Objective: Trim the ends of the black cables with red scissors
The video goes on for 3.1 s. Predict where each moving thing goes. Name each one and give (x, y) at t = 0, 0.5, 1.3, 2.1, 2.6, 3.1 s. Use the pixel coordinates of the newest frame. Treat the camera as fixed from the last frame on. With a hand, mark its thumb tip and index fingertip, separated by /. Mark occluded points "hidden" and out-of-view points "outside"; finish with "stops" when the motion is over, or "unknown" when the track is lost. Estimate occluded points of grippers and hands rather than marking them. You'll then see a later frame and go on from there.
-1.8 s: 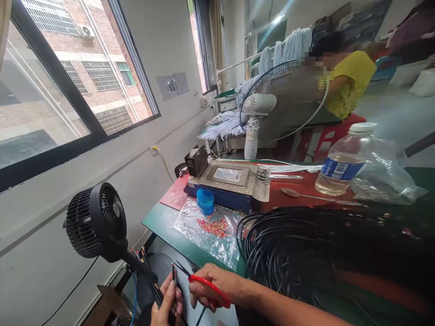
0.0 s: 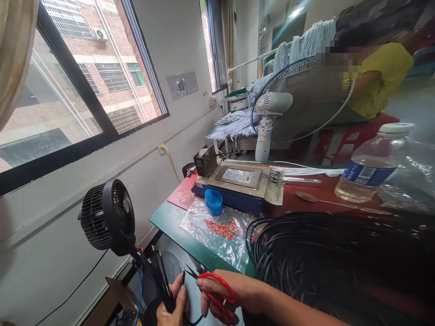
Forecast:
red-handled scissors: (211, 284) (210, 271) (211, 289) (213, 266) stops
small bunch of black cables: (164, 292) (169, 290) (168, 292) (174, 294) (177, 294) (180, 295)
left hand: (183, 283)/(179, 277) (188, 285)/(186, 280) (184, 282)/(182, 272) (195, 286)/(190, 281) (198, 288)/(193, 282) (202, 293)/(197, 288)
right hand: (197, 277)/(206, 319) (199, 259)/(202, 293) (198, 283)/(208, 322) (202, 277)/(203, 280) (202, 279)/(202, 284) (208, 286)/(208, 288)

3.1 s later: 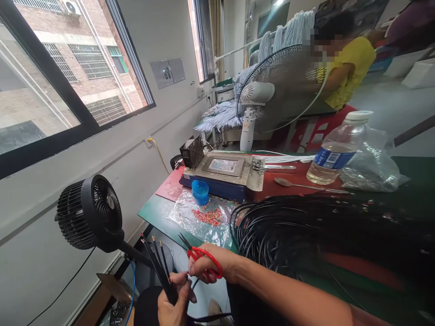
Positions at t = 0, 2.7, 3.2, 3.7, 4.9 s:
red-handled scissors: (200, 256) hidden hidden (200, 289) (205, 269)
small bunch of black cables: (167, 285) hidden hidden (152, 285) (173, 288)

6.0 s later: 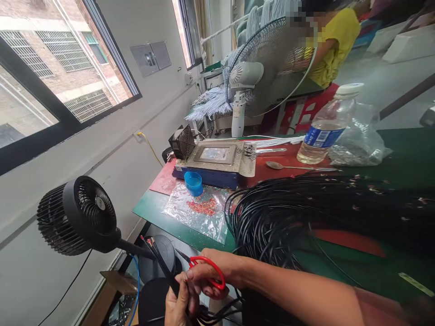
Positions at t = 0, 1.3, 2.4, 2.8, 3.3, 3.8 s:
red-handled scissors: (203, 267) (202, 263) (202, 266) (201, 266) (200, 269) (191, 286)
left hand: (184, 278)/(192, 284) (183, 274)/(190, 285) (182, 273)/(188, 283) (184, 273)/(192, 278) (182, 273)/(188, 278) (177, 273)/(183, 269)
right hand: (188, 276)/(200, 291) (186, 267)/(199, 284) (185, 268)/(198, 288) (186, 266)/(197, 286) (184, 277)/(200, 287) (189, 287)/(198, 288)

